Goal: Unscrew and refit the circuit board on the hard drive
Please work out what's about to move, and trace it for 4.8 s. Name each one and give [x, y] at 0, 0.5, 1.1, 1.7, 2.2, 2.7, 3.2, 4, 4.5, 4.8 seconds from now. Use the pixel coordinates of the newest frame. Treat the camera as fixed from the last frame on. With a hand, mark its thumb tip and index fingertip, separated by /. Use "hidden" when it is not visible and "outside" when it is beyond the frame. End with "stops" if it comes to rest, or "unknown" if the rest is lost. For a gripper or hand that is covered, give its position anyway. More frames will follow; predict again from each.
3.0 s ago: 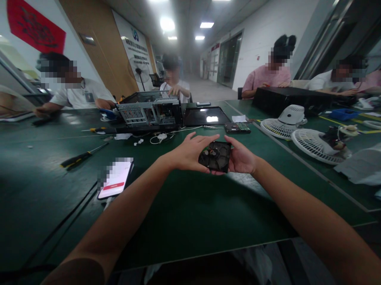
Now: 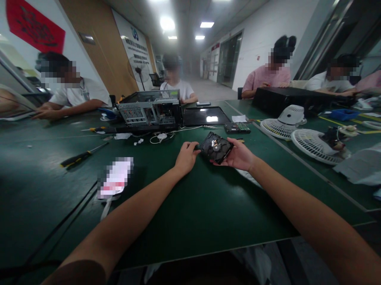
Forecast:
black hard drive: [216, 148] [213, 157] [202, 170] [202, 170] [202, 170] [202, 170] [203, 170] [206, 165] stops
green circuit board with tan underside: [240, 141] [240, 141] [240, 141] [240, 141] [240, 141] [240, 141] [234, 143] [227, 141] [245, 140] [256, 133]
green and black screwdriver: [196, 148] [196, 148] [205, 143] [219, 148] [274, 142] [254, 140] [240, 142] [228, 142] [251, 137] [265, 132]
left hand: [198, 150]/[200, 144] [198, 148]/[199, 142] [206, 145]/[210, 137] [220, 163]/[235, 149] [215, 151]/[222, 142] [212, 148]/[217, 142] [213, 152]/[206, 145] [210, 175]/[208, 150] stops
right hand: [227, 139]/[216, 143] [224, 148]/[222, 153] [214, 149]/[212, 157] [218, 152]/[216, 149] [267, 148]/[272, 149] [253, 140]/[253, 139] [229, 143]/[242, 135] [226, 145]/[227, 133] [248, 138]/[250, 133] [258, 134]/[265, 128]

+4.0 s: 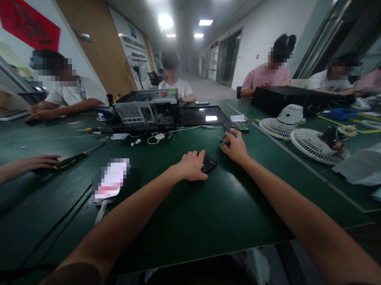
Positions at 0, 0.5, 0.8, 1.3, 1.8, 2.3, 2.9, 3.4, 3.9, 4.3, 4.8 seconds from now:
black hard drive: [204, 165] [203, 166] [202, 167] [197, 164] [192, 166] stops
green circuit board with tan underside: [225, 142] [244, 140] [255, 133] [240, 140] [204, 145] [203, 147] [204, 151] [200, 157] [199, 158] stops
green and black screwdriver: [227, 142] [250, 136] [264, 131] [253, 135] [226, 141] [224, 144] [223, 142] [219, 147] [218, 148] stops
left hand: [208, 176]/[206, 150] [209, 175]/[208, 150] [207, 175]/[208, 149] [201, 169]/[205, 146] [205, 148]/[204, 146] [204, 149]/[207, 147] [202, 148]/[206, 144] [203, 156]/[203, 152] [203, 159]/[203, 153] stops
right hand: [224, 144]/[225, 132] [247, 138]/[250, 132] [257, 133]/[264, 127] [239, 138]/[247, 129] [210, 145]/[215, 141] [212, 138]/[213, 144] [212, 145]/[215, 145] [207, 151]/[211, 150] [206, 153]/[208, 151] [204, 156]/[209, 153] [204, 158]/[208, 154]

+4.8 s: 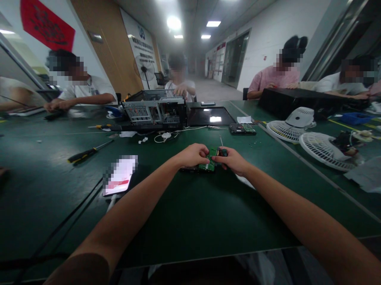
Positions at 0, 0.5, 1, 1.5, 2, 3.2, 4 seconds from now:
green and black screwdriver: [223, 152] [224, 152] [223, 152] [222, 153] [224, 153] [253, 147] [254, 148]
left hand: [209, 162]/[209, 156] [208, 161]/[209, 150] [206, 162]/[209, 148] [206, 159]/[209, 149] [208, 162]/[206, 152] stops
right hand: [212, 160]/[215, 156] [212, 157]/[214, 150] [212, 159]/[214, 151] [212, 159]/[214, 151] [215, 156]/[215, 152] [252, 147]/[253, 147] [253, 149]/[255, 148]

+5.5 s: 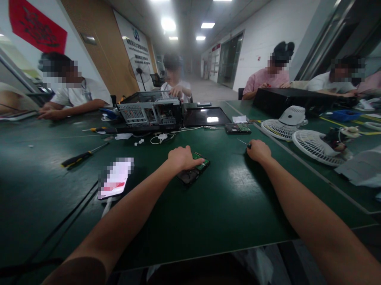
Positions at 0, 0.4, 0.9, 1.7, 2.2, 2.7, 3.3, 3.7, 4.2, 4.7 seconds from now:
black hard drive: [193, 171] [208, 172] [208, 173] [209, 173] [209, 170] stops
green circuit board with tan underside: [201, 165] [209, 161] [212, 162] [210, 161] [209, 159] stops
green and black screwdriver: [248, 146] [249, 146] [222, 155] [221, 159] [228, 144] [231, 137] [225, 142] [224, 143] [224, 144] [221, 144]
left hand: [205, 160]/[189, 152] [209, 160]/[199, 151] [209, 158]/[207, 154] [208, 158]/[205, 155] stops
right hand: [249, 147]/[250, 146] [250, 147]/[251, 148] [218, 159]/[218, 159] [217, 165]/[215, 164] [227, 150]/[227, 142] [224, 140]/[225, 134] [218, 142]/[220, 141] [218, 144]/[220, 141] [216, 147]/[217, 135] [217, 148]/[215, 131]

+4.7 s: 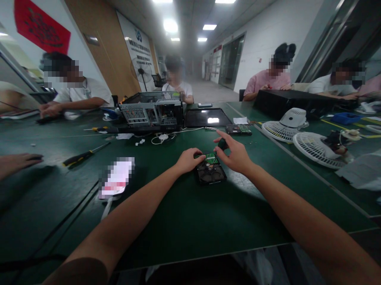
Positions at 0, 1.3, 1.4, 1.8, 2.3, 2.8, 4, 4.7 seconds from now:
right hand: [218, 149]/[216, 132] [218, 147]/[223, 137] stops

